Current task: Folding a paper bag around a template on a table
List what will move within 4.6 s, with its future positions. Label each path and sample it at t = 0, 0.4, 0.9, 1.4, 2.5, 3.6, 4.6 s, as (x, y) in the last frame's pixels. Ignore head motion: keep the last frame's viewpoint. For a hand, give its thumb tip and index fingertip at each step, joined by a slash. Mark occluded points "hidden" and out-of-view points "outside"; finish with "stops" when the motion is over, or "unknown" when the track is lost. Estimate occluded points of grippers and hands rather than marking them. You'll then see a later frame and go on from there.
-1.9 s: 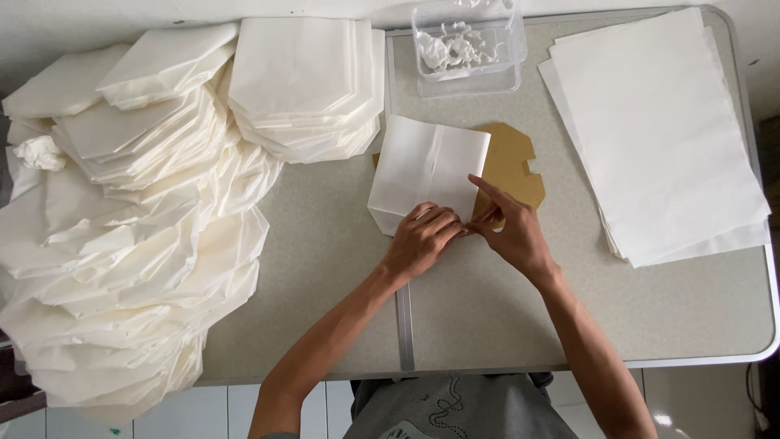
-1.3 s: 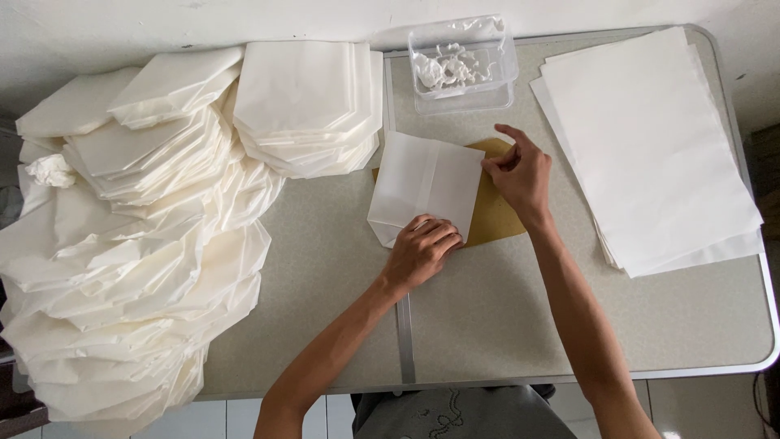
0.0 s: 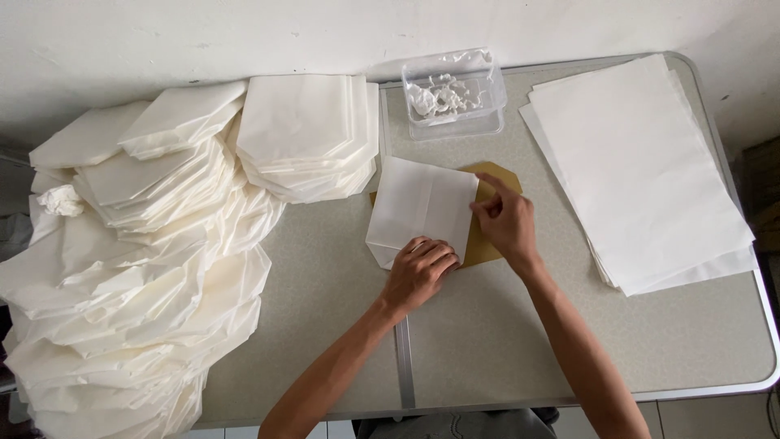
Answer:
left hand: (455, 262)/(454, 261) (454, 259)/(455, 258) (439, 241)/(436, 221) (445, 246)/(444, 229) (446, 248)/(446, 235) (447, 248)/(446, 239) (442, 250)/(447, 244)
right hand: (475, 210)/(475, 176) (484, 171)/(484, 148) (466, 244)/(472, 200) (463, 250)/(460, 202) (467, 249)/(460, 204) (462, 252)/(459, 214) (474, 250)/(465, 210)

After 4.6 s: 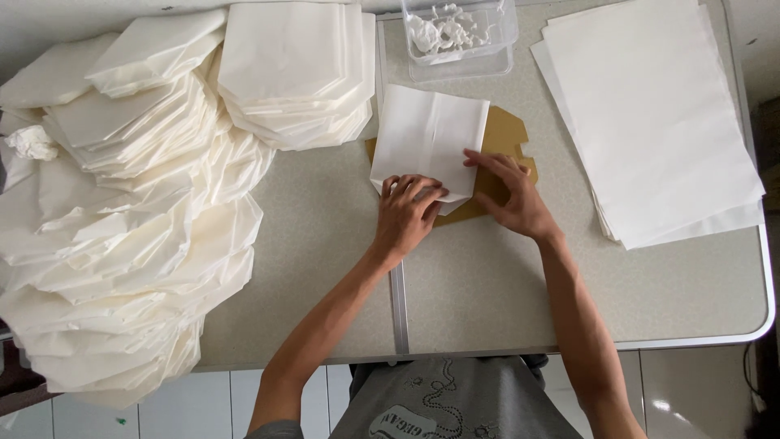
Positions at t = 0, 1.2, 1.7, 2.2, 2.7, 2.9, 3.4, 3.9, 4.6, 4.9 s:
white folded paper bag: (429, 146) (429, 144) (430, 145) (430, 146) (430, 147) (420, 152) (416, 157) stops
left hand: (441, 200)/(446, 193) (434, 194)/(436, 168) (434, 195)/(441, 184) (434, 194)/(438, 184) (446, 204)/(448, 185) (445, 212)/(449, 192) (455, 216)/(453, 183) (453, 216)/(453, 183) (452, 217)/(456, 181) (441, 215)/(453, 184)
right hand: (474, 199)/(467, 156) (476, 191)/(478, 145) (463, 198)/(473, 133) (471, 208)/(474, 142) (476, 198)/(483, 137) (467, 206)/(472, 141) (465, 199)/(483, 137) (484, 180)/(501, 125) (462, 206)/(481, 133) (448, 225)/(470, 138)

